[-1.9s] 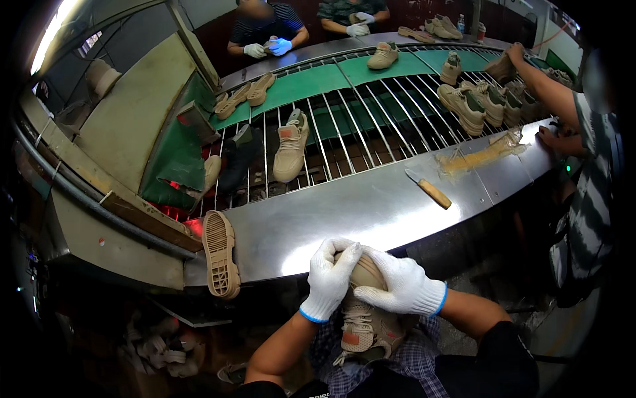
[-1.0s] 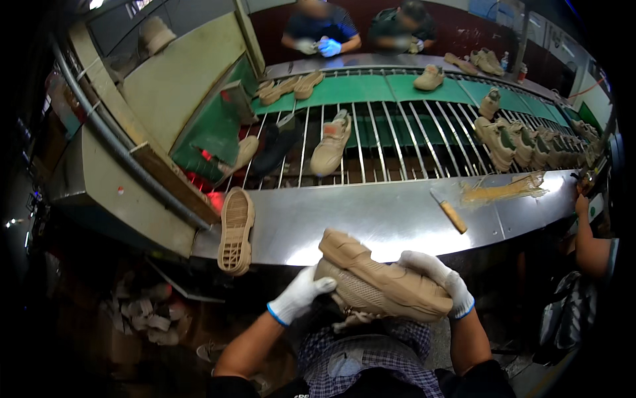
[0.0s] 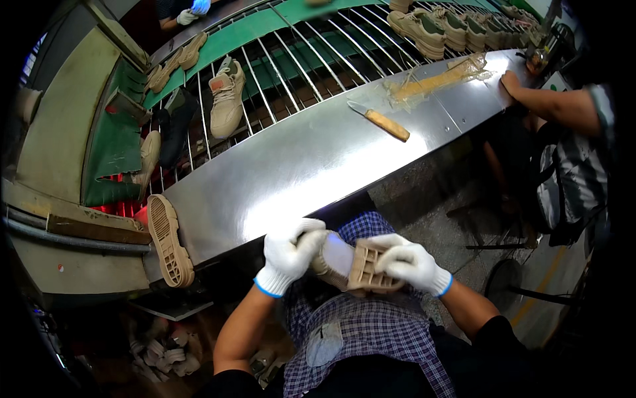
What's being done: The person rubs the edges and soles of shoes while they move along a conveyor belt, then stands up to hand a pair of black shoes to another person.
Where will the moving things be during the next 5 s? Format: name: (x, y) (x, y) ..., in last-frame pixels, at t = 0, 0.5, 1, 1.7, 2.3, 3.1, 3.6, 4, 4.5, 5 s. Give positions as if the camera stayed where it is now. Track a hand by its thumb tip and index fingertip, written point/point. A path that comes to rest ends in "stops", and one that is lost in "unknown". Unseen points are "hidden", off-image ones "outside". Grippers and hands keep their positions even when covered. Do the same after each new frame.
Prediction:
beige sneaker with sole: (356, 265) (360, 240) (352, 236) (352, 230) (270, 130) (266, 178) (273, 173) (273, 170) (267, 176) (290, 172)
wooden-handled knife: (381, 120) (381, 120) (381, 120) (381, 120) hidden hidden (290, 176) (260, 219) (308, 143) (362, 140)
left hand: (321, 233)/(317, 223) (377, 282)/(352, 254) (371, 266)/(339, 254) (329, 265)/(314, 208) (274, 141)/(229, 103) (233, 204)/(222, 207) (271, 215)/(235, 163) (274, 210)/(249, 163) (253, 215)/(232, 170) (308, 164)/(289, 125)
right hand: (386, 274)/(380, 270) (382, 287)/(377, 238) (371, 276)/(359, 222) (349, 212)/(336, 196) (255, 77)/(245, 70) (384, 129)/(374, 108) (298, 190)/(307, 177) (279, 229)/(287, 211) (307, 158)/(319, 147) (356, 147)/(353, 141)

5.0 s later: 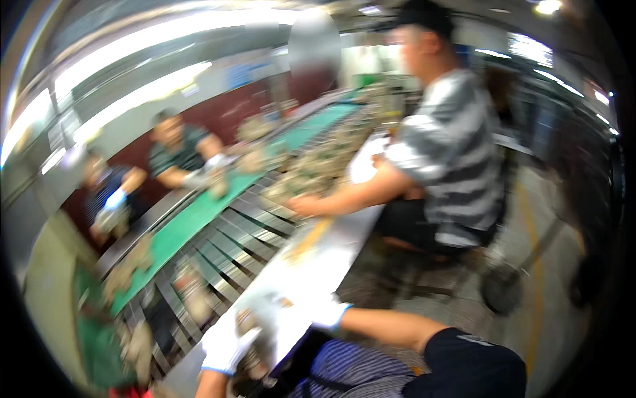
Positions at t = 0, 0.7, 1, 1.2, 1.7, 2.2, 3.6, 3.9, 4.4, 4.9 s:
beige sneaker with sole: (252, 343) (246, 351) (253, 345) (260, 348) (236, 358) (242, 366) hidden hidden hidden hidden
wooden-handled knife: (290, 303) (256, 344) (258, 340) (266, 325) (288, 302) (308, 279) hidden hidden hidden hidden
left hand: (261, 334)/(238, 314) (253, 366)/(225, 351) (252, 359)/(232, 341) (257, 362)/(235, 341) (260, 346)/(229, 324) (288, 379)/(271, 365) (290, 393)/(275, 396) outside outside unknown
right hand: (290, 309)/(288, 305) (284, 345)/(264, 333) (278, 343)/(267, 336) (284, 330)/(269, 316) (275, 362)/(258, 351) (264, 323)/(258, 317) outside outside unknown

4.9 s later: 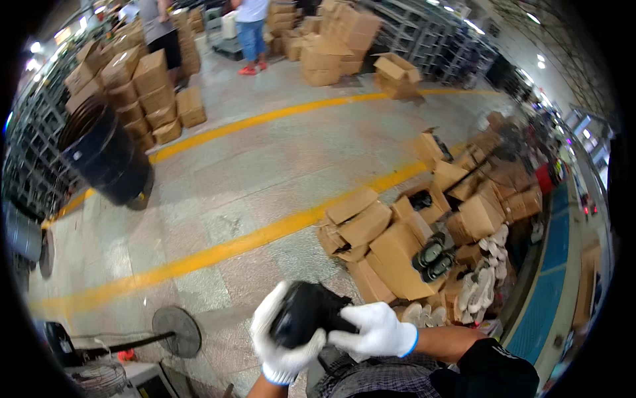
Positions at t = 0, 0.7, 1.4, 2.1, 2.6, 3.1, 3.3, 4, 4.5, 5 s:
black sneaker upper: (306, 313) (164, 86) (204, 31) (208, 2) outside outside outside outside hidden hidden
left hand: (327, 329)/(281, 292) (172, 90)/(143, 81) (200, 36)/(199, 42) (201, 7)/(198, 10) outside outside outside (216, 4)/(219, 7) (239, 56)/(239, 60) (275, 77)/(275, 81)
right hand: (330, 338)/(351, 328) (186, 99)/(199, 91) (208, 33)/(208, 29) (252, 42)/(256, 45) (262, 70)/(263, 74) (274, 62)/(273, 65) (267, 67)/(265, 70) (251, 70)/(249, 72) (222, 76)/(222, 85) (197, 97)/(199, 105)

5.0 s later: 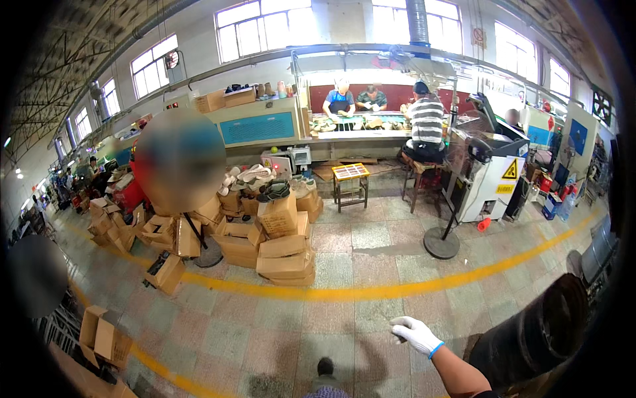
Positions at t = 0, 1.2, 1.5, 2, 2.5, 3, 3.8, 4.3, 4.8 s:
beige sneaker upper: hidden (364, 122) (364, 122) (364, 122) hidden hidden hidden hidden (376, 151)
left hand: (251, 395)/(251, 397) (350, 242)/(348, 252) (365, 208)/(365, 217) (372, 181)/(373, 188) (361, 178)/(362, 183) (350, 188)/(350, 193) (329, 140)/(327, 143) (342, 141)/(340, 144) (348, 129)/(345, 129)
right hand: (395, 328)/(393, 325) (406, 164)/(405, 166) (423, 208)/(424, 213) (413, 166)/(414, 170) (351, 129)/(350, 132) (333, 136)/(332, 140) (335, 141)/(334, 147) (336, 140)/(335, 148) (378, 146)/(372, 151)

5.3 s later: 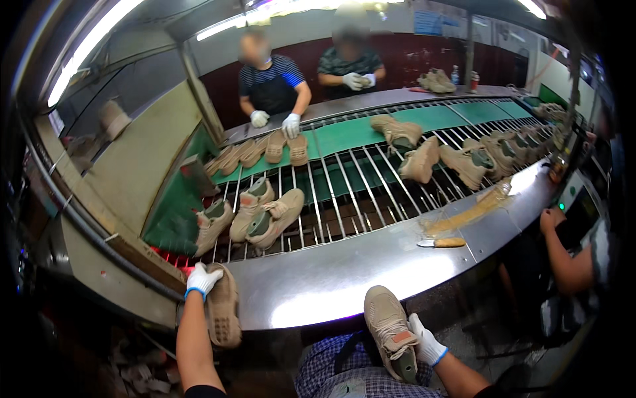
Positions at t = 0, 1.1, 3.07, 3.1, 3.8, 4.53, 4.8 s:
beige sneaker upper: (391, 331) (396, 352) (417, 355) (417, 356) (421, 365) (397, 358) (337, 346)
tan rubber sole: (223, 304) (361, 319) (397, 326) (397, 326) (402, 341) (379, 327) (332, 311)
left hand: (223, 273)/(209, 271) (372, 337)/(366, 301) (401, 328)/(427, 299) (401, 329)/(426, 300) (396, 356)/(417, 319) (395, 340)/(364, 287) (327, 321)/(310, 279)
right hand: (410, 315)/(389, 324) (413, 334)/(390, 342) (435, 345)/(411, 346) (434, 345)/(411, 346) (437, 352)/(414, 351) (407, 320)/(379, 323) (356, 337)/(360, 327)

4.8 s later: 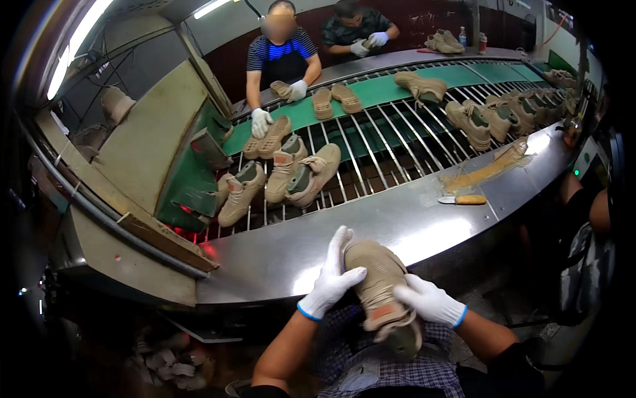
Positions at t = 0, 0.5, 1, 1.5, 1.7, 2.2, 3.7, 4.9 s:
beige sneaker upper: (383, 297) (378, 317) (375, 316) (374, 322) (373, 320) (364, 324) (356, 325) (370, 319)
tan rubber sole: (376, 261) (376, 278) (383, 280) (389, 294) (388, 292) (379, 284) (375, 296) hidden
left hand: (370, 273)/(350, 232) (370, 292)/(364, 266) (368, 287)/(362, 263) (373, 262)/(370, 266) (371, 262)/(368, 267) (362, 263)/(361, 270) (341, 258)/(344, 258) (373, 329)/(367, 289)
right hand: (398, 289)/(398, 281) (400, 293)/(391, 272) (373, 267)/(372, 260) (396, 313)/(392, 276) (399, 309)/(393, 283) (392, 298)/(389, 271) (356, 281)/(358, 269) (367, 297)/(364, 267)

